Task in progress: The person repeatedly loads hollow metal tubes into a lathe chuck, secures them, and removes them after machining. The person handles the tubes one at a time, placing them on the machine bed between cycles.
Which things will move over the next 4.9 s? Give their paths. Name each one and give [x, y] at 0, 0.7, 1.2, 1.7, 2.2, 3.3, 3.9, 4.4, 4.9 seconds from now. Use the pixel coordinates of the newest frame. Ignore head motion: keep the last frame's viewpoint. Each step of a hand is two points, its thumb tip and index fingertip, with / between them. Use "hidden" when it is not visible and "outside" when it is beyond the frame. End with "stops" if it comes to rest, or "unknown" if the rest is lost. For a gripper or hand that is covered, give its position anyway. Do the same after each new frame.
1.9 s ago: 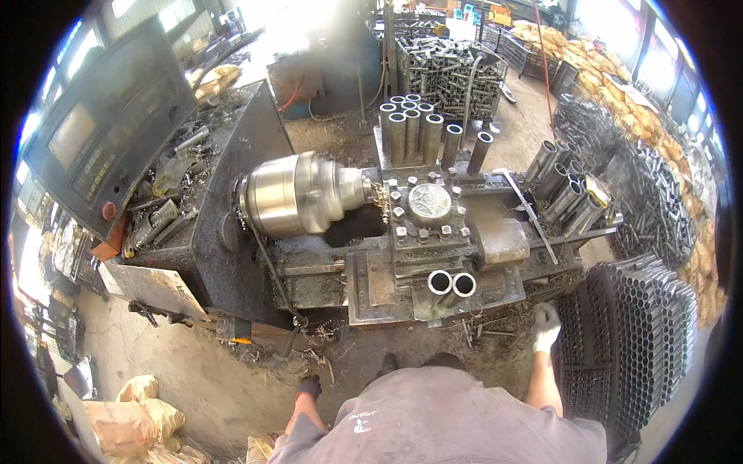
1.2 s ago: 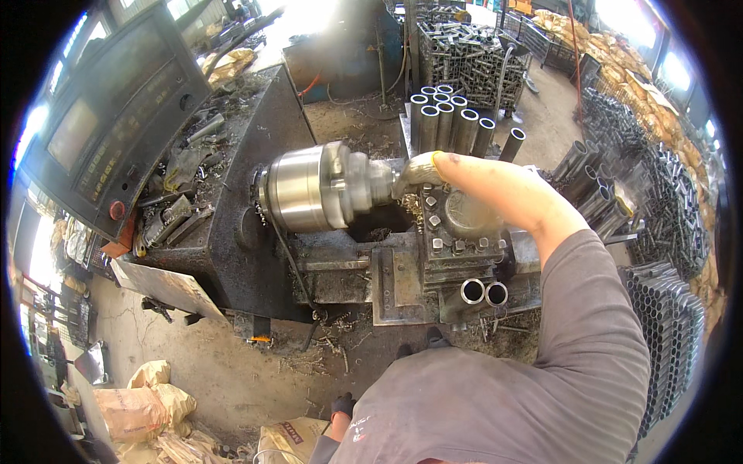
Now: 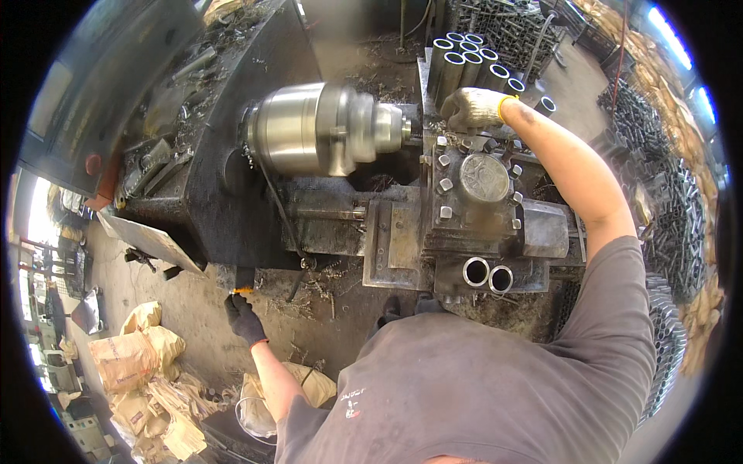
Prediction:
hollow steel tube: [407, 126] [407, 126] [408, 132] [455, 145] [471, 141] hidden hidden [453, 131] [573, 120]
hollow steel tube: [467, 274] [467, 274] [467, 274] [467, 274] [464, 272] [429, 140] [392, 115] [406, 130] [406, 130]
left hand: [235, 296]/[235, 293] [389, 212]/[384, 189] [405, 179]/[405, 150] [411, 142]/[405, 116] [462, 289]/[457, 256] [283, 286]/[289, 288] [225, 304]/[239, 310] [218, 303]/[217, 305] [137, 122]/[114, 115]
right hand: [455, 126]/[447, 116] [413, 60]/[417, 44] [415, 148]/[417, 143] [484, 156]/[482, 147] [497, 113]/[493, 97] [460, 155]/[459, 148] [403, 146]/[387, 140] [487, 146]/[488, 136] [566, 131]/[572, 115]

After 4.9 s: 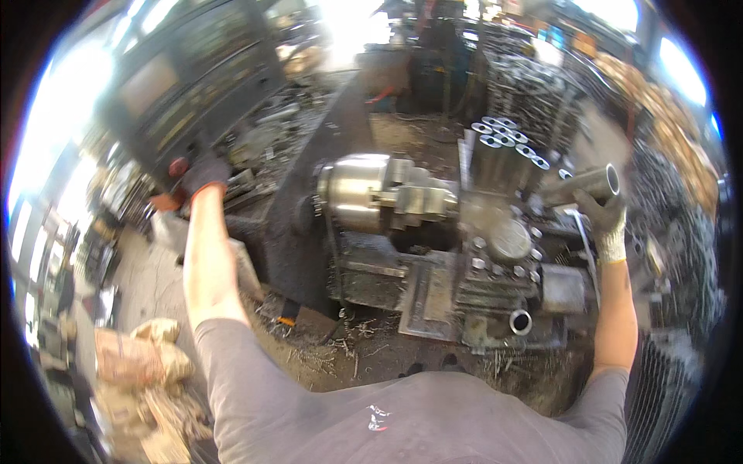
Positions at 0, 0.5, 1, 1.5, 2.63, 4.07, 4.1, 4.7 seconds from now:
hollow steel tube: [580, 186] [496, 371] [415, 427] outside hidden hidden hidden hidden
left hand: [221, 148]/[200, 134] [466, 384]/[469, 342] outside outside outside unknown
right hand: [575, 196]/[580, 182] [482, 394]/[478, 373] [412, 441]/[398, 424] outside unknown

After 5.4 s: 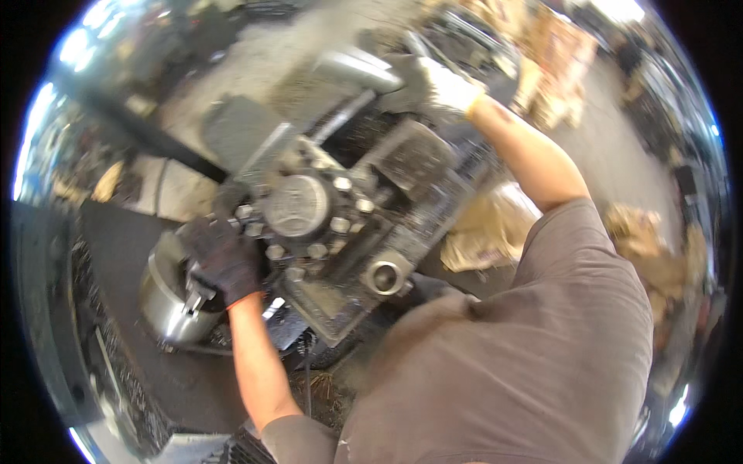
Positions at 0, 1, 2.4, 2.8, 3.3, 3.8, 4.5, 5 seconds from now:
hollow steel tube: [387, 274] [377, 285] [262, 185] [224, 227] [223, 222] [223, 222] hidden hidden
left hand: [241, 231]/[216, 208] [237, 303]/[190, 291] [274, 429]/[285, 425] [278, 422]/[281, 419] [242, 433]/[233, 442] [85, 284]/[59, 288] [520, 412]/[526, 406] [524, 333]/[524, 333]
right hand: [386, 110]/[391, 96] [373, 297]/[351, 275] [291, 165]/[274, 167] [237, 219]/[222, 213] [317, 207]/[283, 203] [405, 280]/[388, 274] [408, 427]/[403, 430] outside

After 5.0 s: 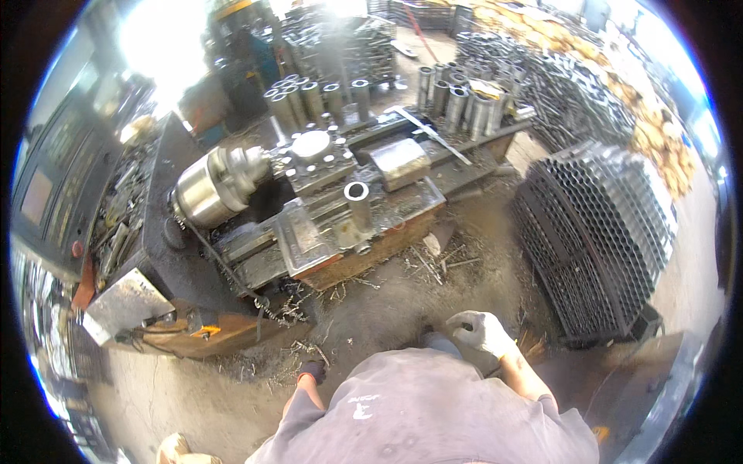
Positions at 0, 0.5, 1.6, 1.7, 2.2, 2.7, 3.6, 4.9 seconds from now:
hollow steel tube: [275, 161] [275, 161] [275, 161] [275, 161] [274, 159] [303, 158] [304, 134] hidden
hollow steel tube: [359, 204] [359, 204] [359, 204] [359, 204] [359, 204] [359, 204] [349, 207] [293, 162]
left hand: [326, 371]/[323, 364] [222, 360]/[217, 364] [313, 379]/[318, 382] [331, 393]/[332, 397] [318, 344]/[320, 344] [349, 383]/[343, 380] [318, 357]/[315, 355] [207, 368]/[224, 365]
right hand: [458, 332]/[450, 322] [432, 231]/[417, 225] [282, 126]/[280, 127] [275, 74]/[278, 68] [285, 175]/[287, 168] [338, 154]/[336, 152] [354, 217]/[344, 209] [314, 159]/[310, 154]

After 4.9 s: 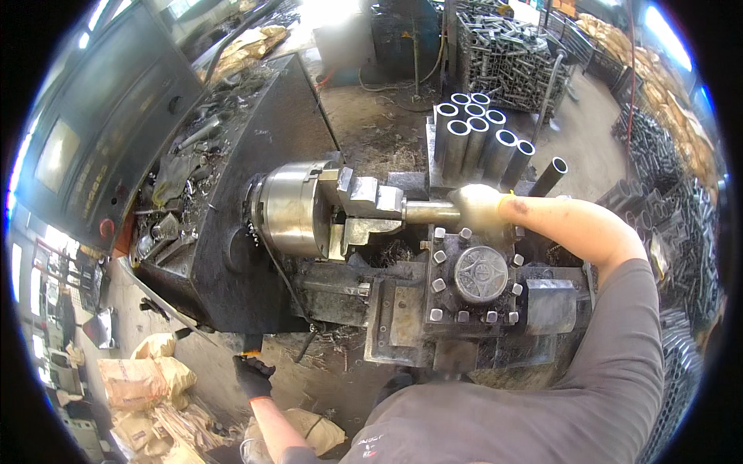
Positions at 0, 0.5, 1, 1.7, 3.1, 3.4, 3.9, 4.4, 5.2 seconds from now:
hollow steel tube: hidden hidden [496, 178] [513, 382] outside outside outside stops
hollow steel tube: [432, 212] [391, 199] [408, 198] [408, 198] hidden hidden hidden hidden hidden
left hand: [230, 356]/[248, 363] [234, 354]/[245, 359] [200, 331]/[181, 327] [361, 368]/[360, 330] outside/[469, 458] outside outside outside outside
right hand: [459, 226]/[458, 212] [397, 221]/[384, 181] [503, 208]/[504, 186] [485, 409]/[480, 402] outside outside unknown

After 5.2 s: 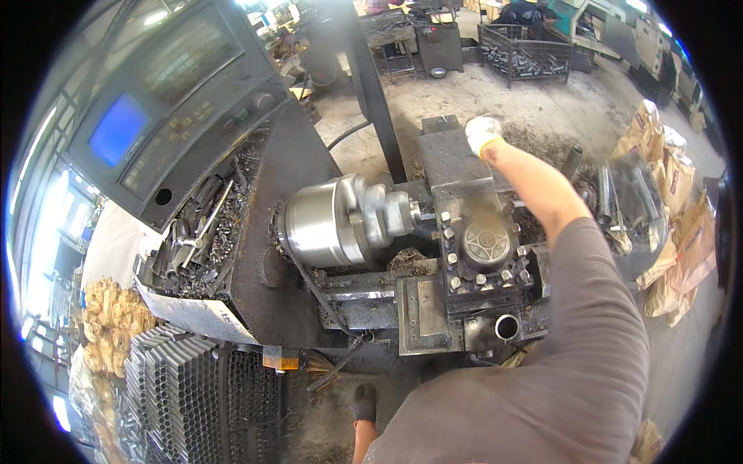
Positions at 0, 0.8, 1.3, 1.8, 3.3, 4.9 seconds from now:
hollow steel tube: [414, 211] [449, 185] [604, 327] hidden hidden hidden
hollow steel tube: [497, 329] [497, 329] [497, 329] [497, 329] [438, 205] [413, 213]
left hand: [374, 388]/[373, 385] [335, 325]/[329, 315] [379, 329]/[381, 321] [381, 326]/[380, 317] [272, 370]/[285, 379] [373, 381]/[365, 376]
right hand: [474, 136]/[474, 136] [467, 197]/[464, 188] [592, 339]/[593, 342] [604, 335]/[608, 327] [467, 213]/[463, 204] [434, 380]/[417, 376]

